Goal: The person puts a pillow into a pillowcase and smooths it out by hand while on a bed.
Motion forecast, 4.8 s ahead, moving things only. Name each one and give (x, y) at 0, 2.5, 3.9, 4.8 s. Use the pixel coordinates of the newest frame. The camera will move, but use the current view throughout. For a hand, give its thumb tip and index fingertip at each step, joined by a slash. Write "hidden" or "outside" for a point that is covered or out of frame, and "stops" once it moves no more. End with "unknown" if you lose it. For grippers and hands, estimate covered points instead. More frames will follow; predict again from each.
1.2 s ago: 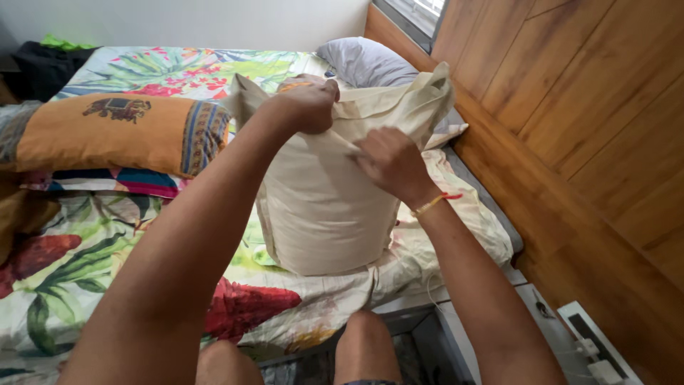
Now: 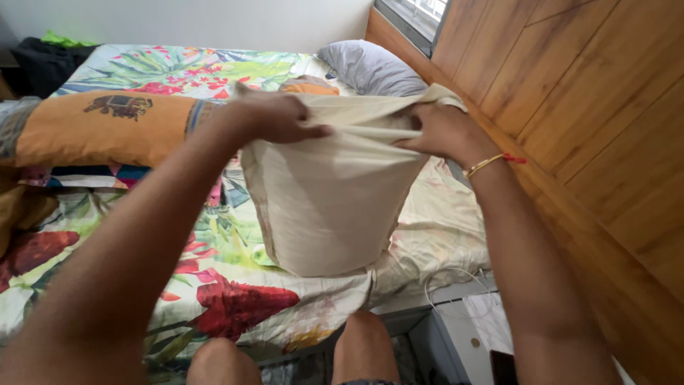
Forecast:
pillow in a cream floral pillowcase: (333, 182) (322, 140) (327, 171) (324, 164)
right hand: (393, 147)/(407, 119) (433, 49)/(449, 72) (441, 55)/(445, 70) (427, 69)/(439, 76)

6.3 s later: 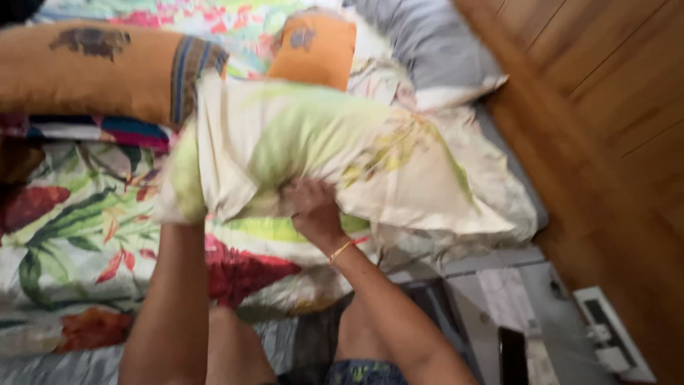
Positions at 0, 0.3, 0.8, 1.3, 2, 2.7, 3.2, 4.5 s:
pillow in a cream floral pillowcase: (326, 155) (326, 179) (326, 179) (328, 175) (318, 182) stops
left hand: (190, 147)/(192, 146) (221, 156)/(209, 143) (292, 176)/(272, 155) (255, 184)/(235, 185) (311, 158)/(294, 136) (311, 169)/(300, 148) (315, 169)/(298, 146) (307, 197)/(289, 173)
right hand: (302, 197)/(293, 189) (334, 183)/(340, 167) (346, 172)/(357, 148) (339, 184)/(351, 161) (339, 186)/(354, 161) (310, 166)/(323, 142) (371, 152)/(386, 138) (349, 201)/(364, 177)

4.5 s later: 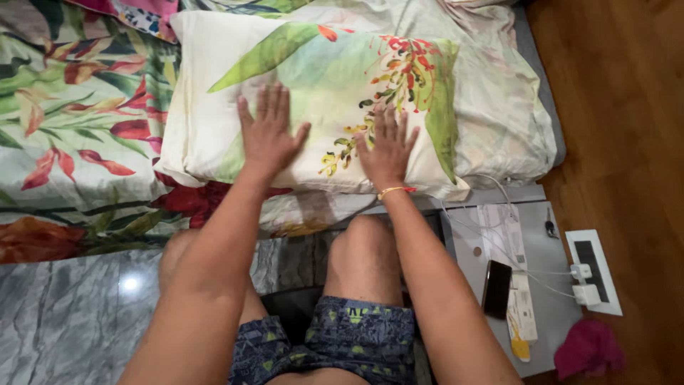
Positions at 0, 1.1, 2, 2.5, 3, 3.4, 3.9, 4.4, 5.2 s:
pillow in a cream floral pillowcase: (314, 105) (321, 77) (289, 80) stops
left hand: (307, 123)/(285, 86) (218, 80)/(198, 83) (316, 106)/(286, 52) (314, 114)/(287, 68) (313, 113)/(283, 62) (319, 118)/(287, 66) (324, 33)/(312, 1) (278, 8)/outside (223, 62)/(175, 37)
right hand: (358, 134)/(381, 106) (446, 99)/(445, 105) (311, 92)/(334, 54) (310, 105)/(332, 68) (312, 87)/(336, 55) (314, 39)/(334, 5) (319, 54)/(330, 23) (365, 20)/(377, 1) (386, 72)/(416, 56)

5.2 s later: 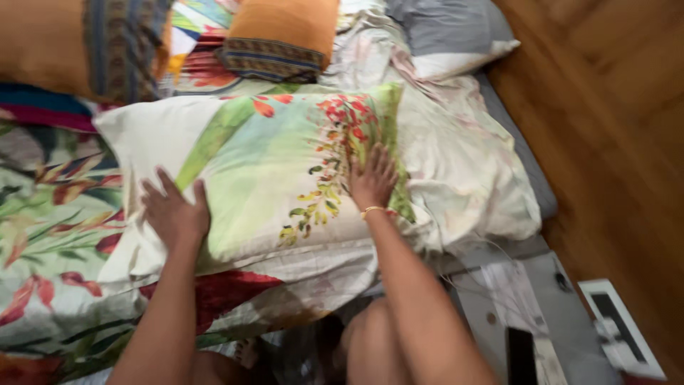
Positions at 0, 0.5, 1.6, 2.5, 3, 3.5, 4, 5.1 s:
left hand: (200, 181)/(156, 167) (310, 189)/(296, 154) (409, 133)/(409, 109) (389, 130)/(379, 107) (394, 130)/(385, 104) (393, 124)/(380, 101) (372, 137)/(358, 109) (367, 142)/(366, 116)
right hand: (353, 160)/(378, 142) (332, 170)/(358, 144) (379, 164)/(403, 146) (361, 163)/(379, 150) (355, 173)/(378, 153) stops

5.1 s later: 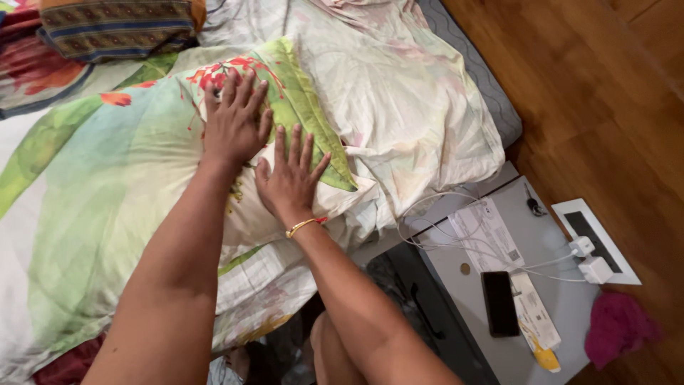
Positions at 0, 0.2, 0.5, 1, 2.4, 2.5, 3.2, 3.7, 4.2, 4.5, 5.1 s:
pillow in a cream floral pillowcase: (166, 187) (166, 187) (166, 187) (166, 187) (166, 187) (166, 187) (166, 187) (160, 183) (185, 182) (182, 172) (197, 168)
left hand: (269, 114)/(258, 78) (256, 125)/(232, 87) (206, 150)/(166, 124) (202, 180)/(169, 145) (25, 250)/outside (35, 249)/outside (79, 249)/(26, 226) (34, 255)/outside (101, 305)/(101, 304) (125, 218)/(93, 225) (137, 137)/(107, 122)
right hand: (263, 161)/(283, 127) (264, 162)/(285, 127) (266, 162)/(288, 136) (179, 161)/(178, 124) (202, 113)/(217, 78) (180, 129)/(192, 92) (200, 186)/(210, 141) (311, 138)/(336, 136) (321, 122)/(348, 107) (191, 189)/(204, 143) (237, 163)/(261, 130)

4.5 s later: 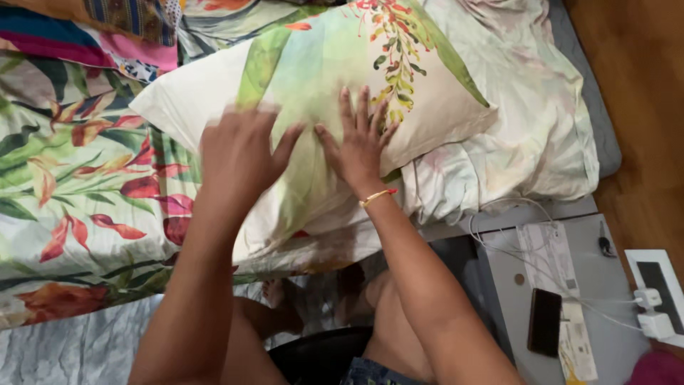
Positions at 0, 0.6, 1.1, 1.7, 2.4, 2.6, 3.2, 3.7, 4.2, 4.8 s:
pillow in a cream floral pillowcase: (326, 115) (335, 117) (328, 121) (327, 115) outside outside outside stops
left hand: (295, 136)/(269, 134) (295, 76)/(269, 57) (226, 160)/(204, 166) (230, 152)/(220, 149) outside outside (14, 189)/outside (38, 190)/outside (50, 182)/outside (8, 164)/outside
right hand: (326, 132)/(351, 96) (364, 122)/(392, 100) (438, 93)/(443, 101) (417, 111)/(431, 94) (93, 242)/(117, 227) (113, 200)/(164, 149) (127, 201)/(90, 168) (119, 202)/(102, 162) (36, 199)/(38, 146) (171, 178)/(159, 155)

